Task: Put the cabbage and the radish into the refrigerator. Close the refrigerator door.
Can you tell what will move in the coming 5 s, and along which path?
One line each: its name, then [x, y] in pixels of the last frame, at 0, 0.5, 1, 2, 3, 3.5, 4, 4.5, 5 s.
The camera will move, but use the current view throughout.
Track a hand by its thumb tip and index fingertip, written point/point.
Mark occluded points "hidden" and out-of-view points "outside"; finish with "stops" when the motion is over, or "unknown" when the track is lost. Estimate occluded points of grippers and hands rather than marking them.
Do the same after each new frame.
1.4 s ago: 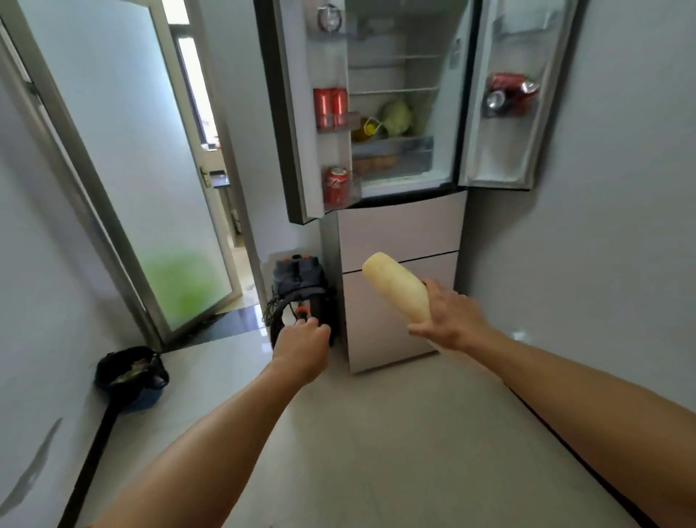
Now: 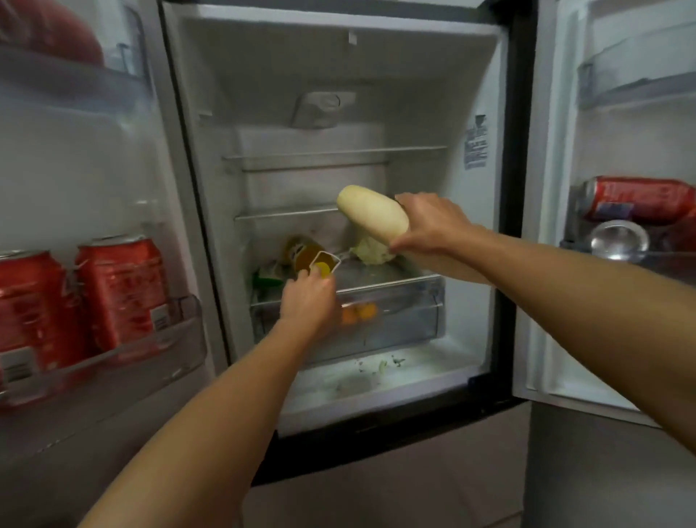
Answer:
long white radish: [408, 231] [360, 191] [367, 190] [357, 191] stops
refrigerator door with torn white paper: [92, 229] [92, 229] [92, 229] [92, 229] [92, 229] [60, 272] [152, 284] [272, 269] [260, 235]
left hand: [344, 301]/[329, 283] [318, 213]/[301, 209] [310, 213]/[296, 218] [327, 260]/[318, 242] outside outside outside [314, 494]/[272, 426] [316, 372]/[303, 332]
right hand: [385, 253]/[395, 212] [342, 193]/[352, 178] [369, 200]/[375, 181] [375, 210]/[384, 200] outside outside outside/[294, 485] [397, 495]/[398, 421] [390, 391]/[402, 333]

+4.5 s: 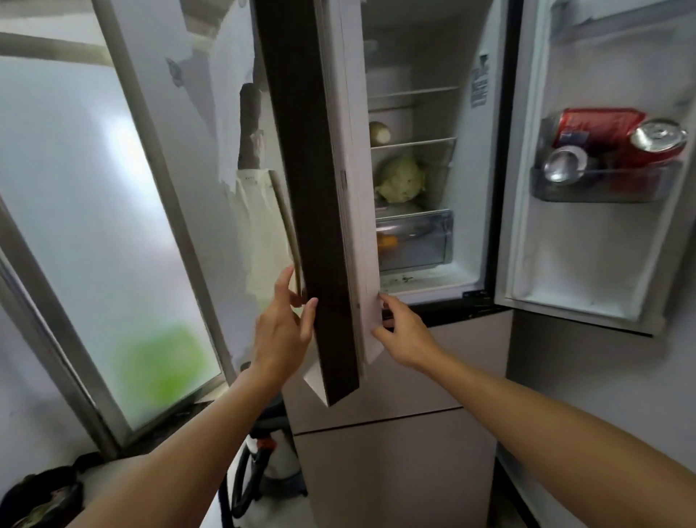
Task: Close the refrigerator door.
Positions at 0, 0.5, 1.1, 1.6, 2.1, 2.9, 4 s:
refrigerator door with torn white paper: [299, 191] [293, 167] [295, 181] [298, 182] [303, 172] stops
refrigerator door with cream paper and blue sticker: [604, 158] [604, 158] [604, 158] [604, 158] [604, 158] [569, 148] [462, 156]
left hand: [314, 303]/[291, 266] [326, 258]/[318, 232] [336, 253]/[330, 226] [336, 251]/[334, 226] [505, 236]/[511, 218] [579, 201]/[585, 153] [411, 217]/[402, 189]
right hand: [370, 327]/[379, 291] [371, 268]/[383, 233] [366, 251]/[381, 222] [368, 254]/[380, 223] [541, 261]/[543, 254] [650, 240]/outside [429, 268]/[430, 232]

